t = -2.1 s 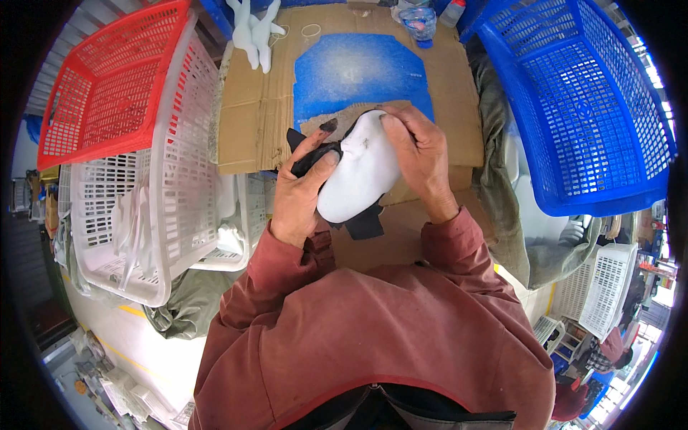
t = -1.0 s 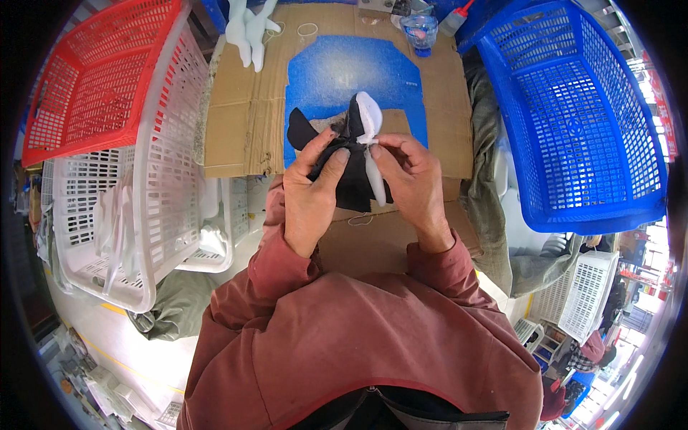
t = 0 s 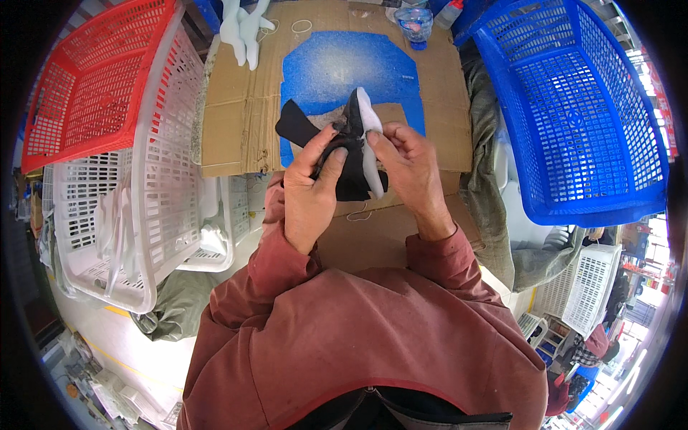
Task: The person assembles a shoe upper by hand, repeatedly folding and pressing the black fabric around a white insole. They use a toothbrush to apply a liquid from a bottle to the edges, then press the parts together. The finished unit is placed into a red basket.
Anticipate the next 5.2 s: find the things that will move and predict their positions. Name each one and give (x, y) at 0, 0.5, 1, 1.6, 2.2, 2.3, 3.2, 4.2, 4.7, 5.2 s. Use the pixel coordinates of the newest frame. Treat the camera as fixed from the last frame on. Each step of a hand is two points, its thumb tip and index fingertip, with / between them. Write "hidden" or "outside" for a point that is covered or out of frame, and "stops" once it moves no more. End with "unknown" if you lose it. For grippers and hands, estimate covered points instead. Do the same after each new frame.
left hand: (341, 154)/(335, 126) (337, 156)/(331, 129) (329, 150)/(327, 124) (328, 153)/(328, 129) (328, 152)/(329, 129) (328, 153)/(328, 130) (326, 155)/(327, 131) (323, 156)/(326, 128) (347, 171)/(323, 126) (294, 158)/(300, 112)
right hand: (371, 136)/(368, 136) (371, 139)/(369, 140) (368, 141)/(369, 141) (364, 146)/(364, 144) (363, 152)/(362, 144) (363, 152)/(363, 144) (361, 148)/(360, 143) (362, 149)/(358, 137) (392, 135)/(365, 131) (442, 148)/(411, 143)

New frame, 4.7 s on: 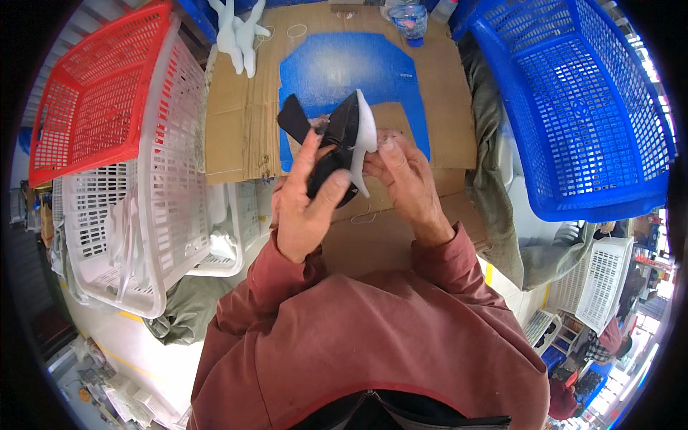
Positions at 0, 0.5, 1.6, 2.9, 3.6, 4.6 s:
black and white shoe upper: (339, 145) (340, 160) (185, 156) (115, 101) (86, 114) (174, 82)
small cardboard piece: (389, 118) (389, 118) (276, 160) (543, 12) hidden hidden
left hand: (343, 176)/(318, 132) (288, 167)/(293, 120) (192, 193)/(158, 170) (76, 133)/(79, 113) (66, 145)/(57, 130) (143, 120)/(116, 85)
right hand: (386, 138)/(360, 135) (438, 148)/(407, 144) (312, 194)/(315, 166) (584, 86)/(581, 78) outside (241, 167)/(220, 151)

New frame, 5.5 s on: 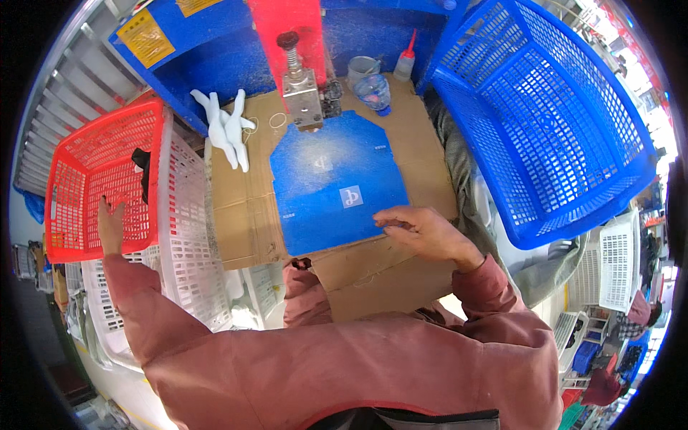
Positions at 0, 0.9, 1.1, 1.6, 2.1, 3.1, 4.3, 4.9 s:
clear plastic bottle with blue cap: (373, 92) (373, 93) (372, 94) (372, 95) (381, 79) (380, 63) (369, 69) (375, 71)
left hand: (119, 206)/(105, 199) (305, 297)/(301, 283) (306, 290)/(306, 275) (307, 290)/(309, 276) (308, 290)/(309, 275) (339, 240)/(342, 219) (341, 257)/(341, 238) (341, 256)/(342, 238)
right hand: (391, 232)/(380, 218) (380, 117)/(392, 106) (382, 114)/(393, 106) (380, 115)/(390, 108) (393, 95)/(397, 93) (391, 40)/(404, 63) (353, 40)/(372, 44) (367, 48)/(386, 41)

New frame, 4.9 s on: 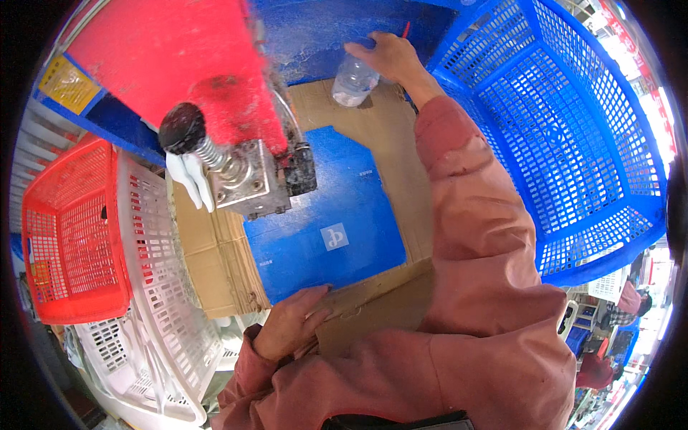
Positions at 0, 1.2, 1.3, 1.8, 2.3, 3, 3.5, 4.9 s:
clear plastic bottle with blue cap: (357, 75) (335, 65) (335, 65) (331, 65) stops
large creased cardboard sheet: (374, 306) (374, 306) (374, 306) (374, 306) (374, 306) (374, 306) (374, 306) (340, 303)
left hand: (328, 314)/(327, 291) (327, 312)/(325, 288) (328, 311)/(325, 288) (330, 311)/(328, 288) (329, 309)/(328, 287) (304, 335)/(300, 314) (299, 343)/(292, 324) (252, 319)/(252, 314)
right hand: (347, 47)/(371, 36) (364, 76)/(363, 63) (353, 86)/(351, 72) (344, 85)/(349, 79) (330, 92)/(349, 82) (408, 105)/(396, 88) (462, 328)/(456, 316) (386, 335)/(368, 329)

